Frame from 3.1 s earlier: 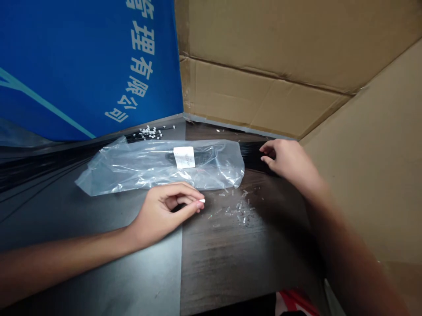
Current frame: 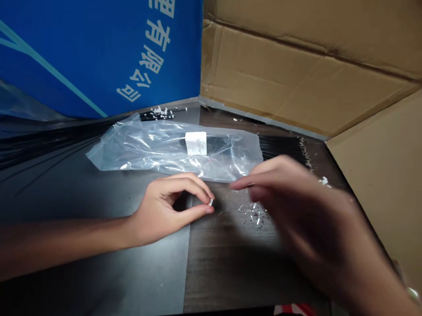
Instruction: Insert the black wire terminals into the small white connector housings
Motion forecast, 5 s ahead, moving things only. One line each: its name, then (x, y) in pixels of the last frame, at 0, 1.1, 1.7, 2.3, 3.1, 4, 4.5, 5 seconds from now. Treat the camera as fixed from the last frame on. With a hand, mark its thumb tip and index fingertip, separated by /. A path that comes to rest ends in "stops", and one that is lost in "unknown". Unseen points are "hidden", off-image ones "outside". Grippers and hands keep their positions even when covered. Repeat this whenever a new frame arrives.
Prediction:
thin black wire with metal terminals: (245, 186) (247, 202) (250, 209) (246, 213) stops
left hand: (213, 208)/(209, 210) (211, 202)/(212, 202) (212, 204)/(213, 207) (211, 208)/(213, 208) (211, 205)/(213, 206) (210, 207)/(211, 206) (213, 209)/(209, 208) (213, 209)/(205, 212)
right hand: (245, 208)/(226, 205) (215, 205)/(217, 203) (216, 214)/(213, 213) (210, 215)/(213, 215) (216, 208)/(213, 212) (213, 215)/(219, 219) (208, 215)/(217, 218) (212, 215)/(216, 217)

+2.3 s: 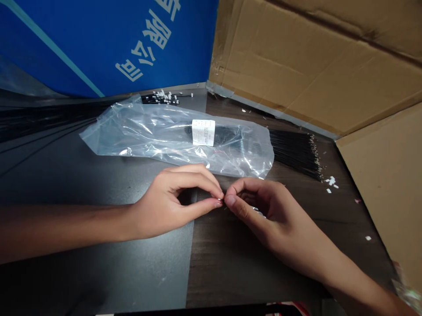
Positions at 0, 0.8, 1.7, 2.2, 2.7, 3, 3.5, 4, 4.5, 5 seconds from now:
left hand: (220, 202)/(223, 202) (220, 198)/(223, 199) (219, 201)/(221, 200) (222, 203)/(219, 202) (222, 203)/(214, 206) (222, 203)/(216, 206) (221, 209)/(217, 212) (223, 205)/(215, 207) (221, 208)/(214, 211) (221, 205)/(219, 207)
right hand: (219, 210)/(222, 209) (226, 203)/(222, 206) (223, 209)/(228, 214) (218, 209)/(226, 212) (222, 209)/(225, 211) (222, 208)/(224, 211) (225, 218)/(225, 218) (223, 212)/(225, 215) (223, 213)/(226, 215) (227, 210)/(225, 215)

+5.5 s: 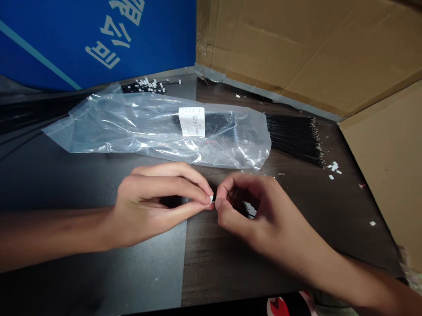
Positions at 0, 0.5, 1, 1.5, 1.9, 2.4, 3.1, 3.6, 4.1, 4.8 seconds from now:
right hand: (214, 212)/(216, 214) (213, 212)/(215, 211) (213, 201)/(213, 205) (215, 207)/(213, 208) (216, 207)/(214, 213) (215, 211)/(213, 214) (210, 208)/(213, 210) (211, 209)/(214, 211) (214, 206)/(217, 211) (212, 214)/(213, 214)

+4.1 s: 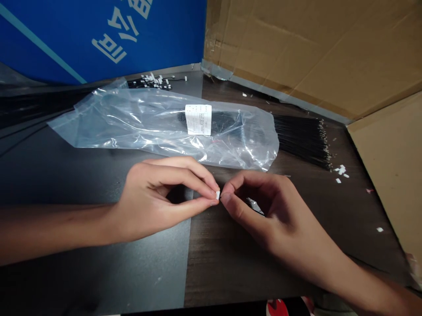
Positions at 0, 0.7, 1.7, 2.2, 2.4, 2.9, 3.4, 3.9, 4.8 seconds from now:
small white connector housing: (218, 195) (218, 200) (217, 188) (215, 182) (211, 176) (209, 171) (206, 171) (217, 189) (189, 141)
thin black wire with metal terminals: (258, 210) (255, 211) (263, 212) (265, 207) (266, 203) (266, 205) (269, 202) (264, 213) (258, 209)
left hand: (213, 200)/(214, 203) (214, 205)/(212, 210) (216, 193)/(215, 197) (214, 188)/(214, 190) (213, 184)/(210, 183) (213, 180)/(207, 179) (210, 177)/(206, 175) (213, 196)/(217, 200) (196, 151)/(184, 147)
right hand: (221, 207)/(224, 212) (219, 214)/(220, 214) (224, 202)/(221, 202) (229, 194)/(221, 196) (232, 192)/(226, 185) (237, 188)/(230, 195) (234, 192)/(231, 192) (222, 208)/(221, 209) (218, 209)/(214, 193)

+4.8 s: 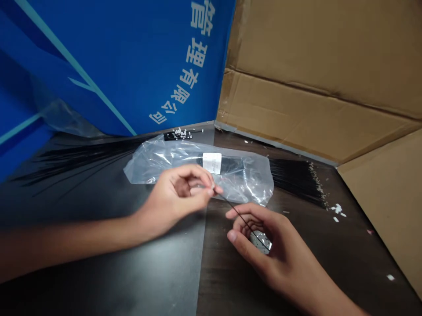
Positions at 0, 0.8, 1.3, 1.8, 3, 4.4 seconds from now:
right hand: (230, 234)/(226, 222) (250, 213)/(244, 203) (265, 185)/(261, 186) (334, 192)/(337, 189) (343, 201)/(333, 198) (313, 187)/(312, 187)

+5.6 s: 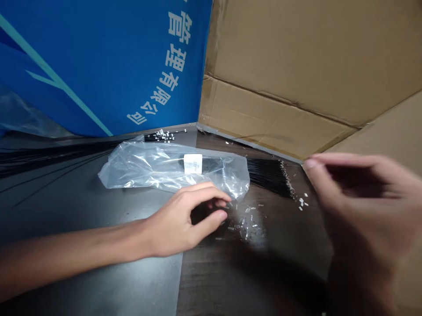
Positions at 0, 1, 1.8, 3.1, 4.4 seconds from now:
thin black wire with metal terminals: hidden (221, 189) (224, 191) (222, 181) (236, 208)
left hand: (224, 210)/(231, 203) (222, 217)/(212, 212) (224, 220)/(224, 226) (218, 205)/(218, 209) (221, 212)/(223, 206)
right hand: (320, 165)/(319, 160) (221, 213)/(220, 207) (224, 228)/(222, 221) (221, 213)/(217, 211) (228, 218)/(226, 214)

